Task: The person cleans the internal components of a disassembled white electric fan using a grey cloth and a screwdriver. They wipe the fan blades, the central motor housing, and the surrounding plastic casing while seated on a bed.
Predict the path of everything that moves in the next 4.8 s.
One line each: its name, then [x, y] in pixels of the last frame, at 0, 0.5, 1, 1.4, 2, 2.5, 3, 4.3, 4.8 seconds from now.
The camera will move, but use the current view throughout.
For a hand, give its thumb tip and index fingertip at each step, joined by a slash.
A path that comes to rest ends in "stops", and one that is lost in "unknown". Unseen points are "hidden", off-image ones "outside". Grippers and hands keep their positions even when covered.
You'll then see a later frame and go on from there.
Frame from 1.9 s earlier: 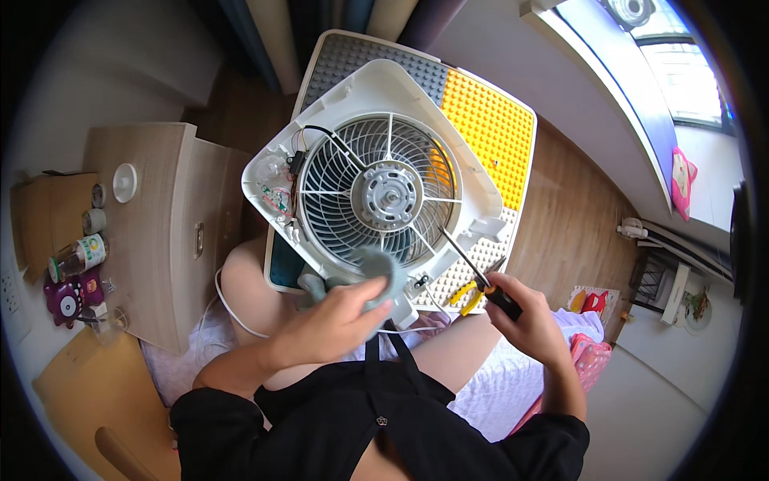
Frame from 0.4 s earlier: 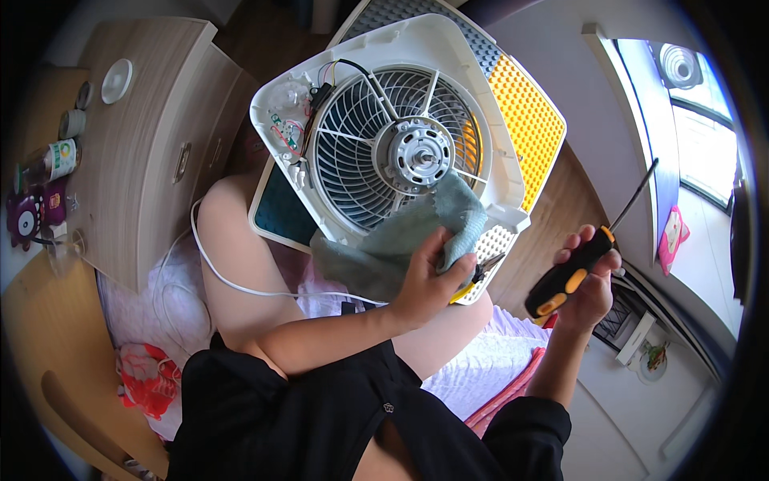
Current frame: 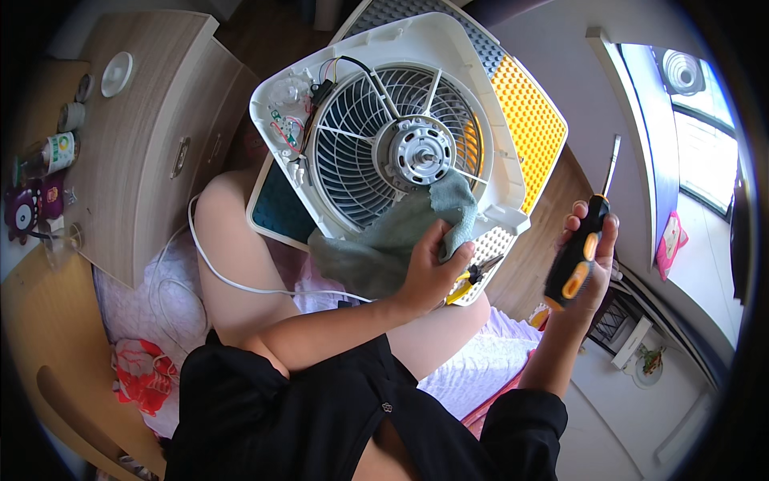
grey-green cloth: [396, 240] [396, 241] [392, 242] [424, 230] [398, 228] [394, 225] [382, 220] [375, 228] [372, 228]
black and orange screwdriver: [589, 234] [558, 214] [497, 196] [600, 246] [509, 197] [488, 151] [496, 164] [501, 148] [494, 150]
left hand: [473, 245]/[467, 240] [471, 243]/[464, 240] [470, 243]/[462, 233] [492, 280]/[478, 265] [477, 244]/[467, 232] [424, 193]/[430, 197] [436, 217]/[440, 224] [439, 211]/[441, 199] [428, 207]/[433, 205]
right hand: [576, 251]/[605, 216] [553, 219]/[548, 198] [471, 194]/[479, 180] [609, 241]/[601, 229] [483, 195]/[490, 181] [465, 161]/[475, 149] [466, 175]/[469, 163] [496, 131]/[484, 140] [490, 131]/[481, 146]

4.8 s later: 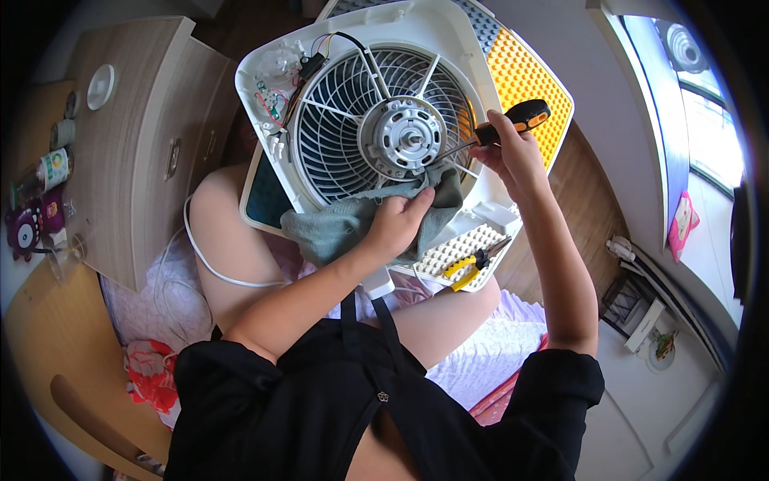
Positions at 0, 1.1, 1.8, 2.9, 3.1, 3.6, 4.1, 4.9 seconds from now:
black and orange screwdriver: [495, 130] [431, 259] [458, 189] [415, 233] [434, 200] [455, 192] [433, 175] [469, 167]
left hand: [428, 192]/[434, 189] [440, 199]/[443, 219] [441, 196]/[441, 213] [426, 202]/[439, 204] [430, 200]/[441, 206] [432, 202]/[443, 205] [428, 195]/[438, 201] [423, 194]/[434, 194]
right hand: [490, 109]/[482, 126] [432, 252]/[411, 229] [419, 198]/[430, 175] [413, 235]/[396, 201] [404, 201]/[410, 178] [417, 192]/[427, 175] [397, 179]/[414, 165] [430, 168]/[440, 162]

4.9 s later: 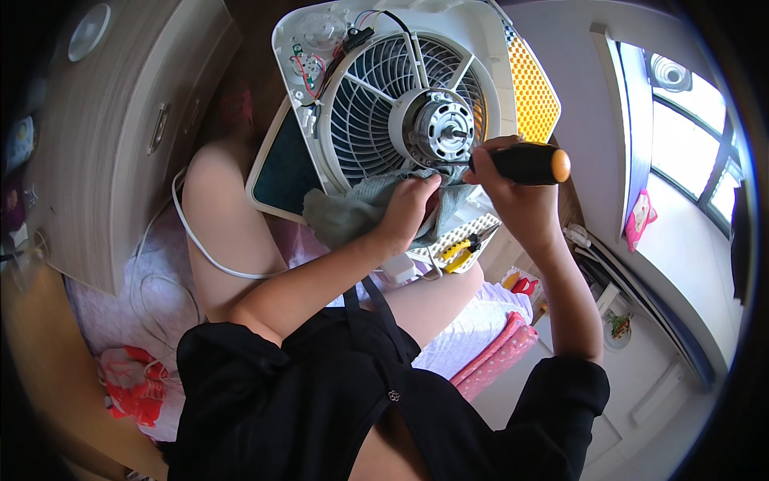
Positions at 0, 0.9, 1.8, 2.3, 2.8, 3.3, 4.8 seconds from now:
grey-green cloth: [376, 207] [374, 206] [375, 205] [383, 208] [389, 220] [395, 211] [392, 222]
black and orange screwdriver: [507, 164] [504, 179] [505, 178] [532, 201] [540, 255] [520, 241] [523, 253]
left hand: [433, 180]/[442, 181] [434, 179]/[441, 185] [431, 177]/[434, 196] [431, 201]/[437, 202] [412, 227]/[417, 216] [398, 182]/[399, 182] [407, 225]/[406, 217]
right hand: [473, 161]/[479, 156] [471, 178]/[481, 165] [470, 175]/[483, 164] [522, 191]/[510, 184] [541, 262]/[532, 244] [500, 240]/[513, 221] [525, 256]/[511, 239]

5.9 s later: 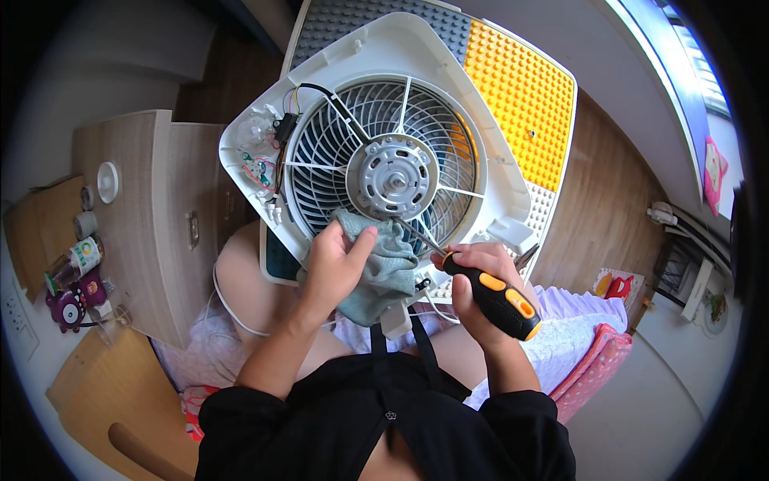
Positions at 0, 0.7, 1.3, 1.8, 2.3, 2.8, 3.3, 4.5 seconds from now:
white disassembled box fan: [381, 168] [381, 168] [392, 162] [404, 188] stops
grey-green cloth: [375, 267] [320, 343] [266, 396] [307, 397] [362, 301] [354, 296] [351, 301] [355, 270]
black and orange screwdriver: [471, 279] [551, 293] [481, 229] [560, 284] [513, 363] [493, 345] [471, 321] [473, 299]
left hand: [370, 227]/[373, 223] [291, 319]/[326, 288] [231, 371]/[254, 363] [307, 382]/[325, 349] [376, 294]/[382, 269] [381, 283]/[382, 272] [375, 308]/[375, 273] [387, 264]/[394, 243]
right hand: [447, 277]/[459, 257] [527, 292]/[531, 283] [466, 243]/[471, 240] [543, 274]/[544, 264] [498, 368]/[519, 350] [488, 345]/[493, 332] [474, 323]/[476, 305] [451, 304]/[460, 284]

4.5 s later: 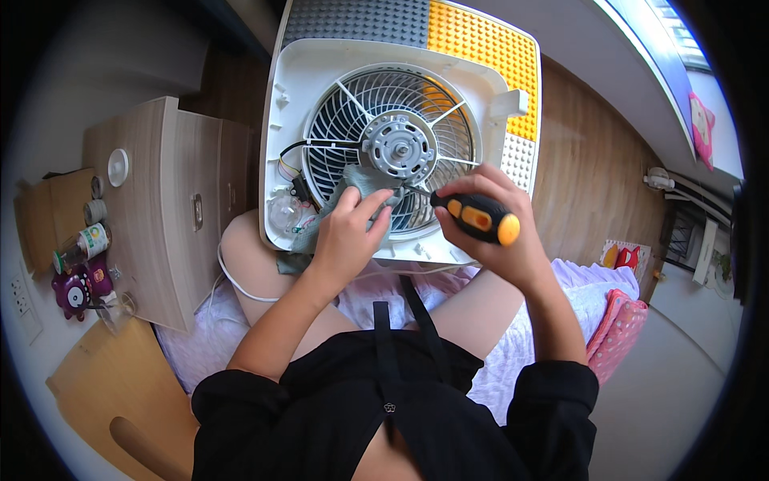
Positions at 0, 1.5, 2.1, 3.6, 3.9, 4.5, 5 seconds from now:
grey-green cloth: [351, 214] [339, 230] [356, 223] stops
black and orange screwdriver: [463, 212] [436, 234] [445, 201] [444, 202] [462, 208] [408, 239] [406, 214]
left hand: [382, 212]/[386, 191] [395, 215]/[397, 197] [373, 207]/[365, 194] [282, 148]/[279, 115] [282, 147]/[280, 114] [284, 164]/[277, 132] [287, 166]/[277, 134]
right hand: [443, 221]/[447, 197] [424, 243]/[424, 209] [426, 210]/[436, 186] [432, 215]/[436, 188] [450, 218]/[464, 195] [406, 261]/[394, 218] [394, 222]/[400, 194]

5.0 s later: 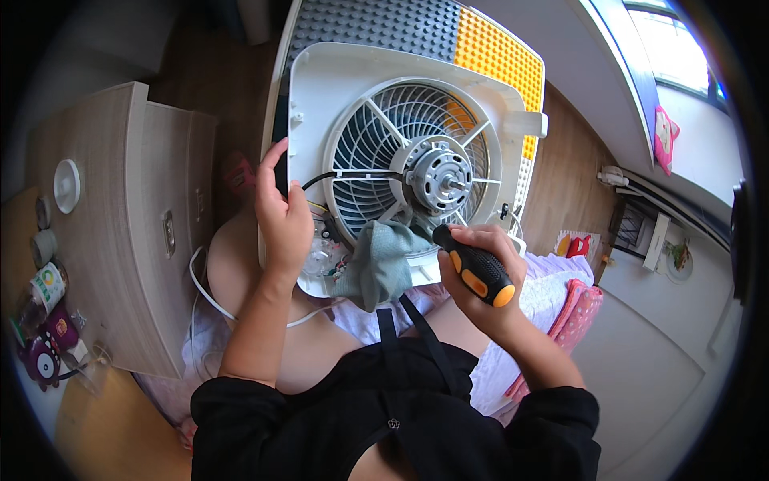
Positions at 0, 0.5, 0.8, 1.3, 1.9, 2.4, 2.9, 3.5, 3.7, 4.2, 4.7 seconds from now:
white disassembled box fan: [410, 166] [408, 166] [413, 168] [424, 172] [424, 172] [424, 172] [404, 165] [405, 166] [410, 168] [409, 168] [418, 177]
black and orange screwdriver: [463, 256] [463, 261] [468, 278] [486, 268] [460, 251] [457, 264] [447, 265] [455, 267] [447, 251] [460, 262] [476, 273]
left hand: [294, 182]/[285, 141] [284, 176]/[276, 135] [282, 177]/[270, 142] [390, 226]/[389, 208] [374, 195]/[374, 184] [388, 162]/[373, 147] [278, 134]/[275, 98] [280, 135]/[273, 100] [287, 137]/[280, 101] [283, 135]/[279, 99] [394, 208]/[393, 185]
right hand: [444, 260]/[460, 237] [444, 263]/[463, 240] [450, 274]/[472, 256] [467, 273]/[485, 248] [454, 251]/[459, 234] [437, 267]/[456, 246] [431, 257]/[447, 240] [435, 266]/[451, 244] [427, 244]/[445, 229] [440, 262]/[450, 244] [458, 275]/[469, 257]

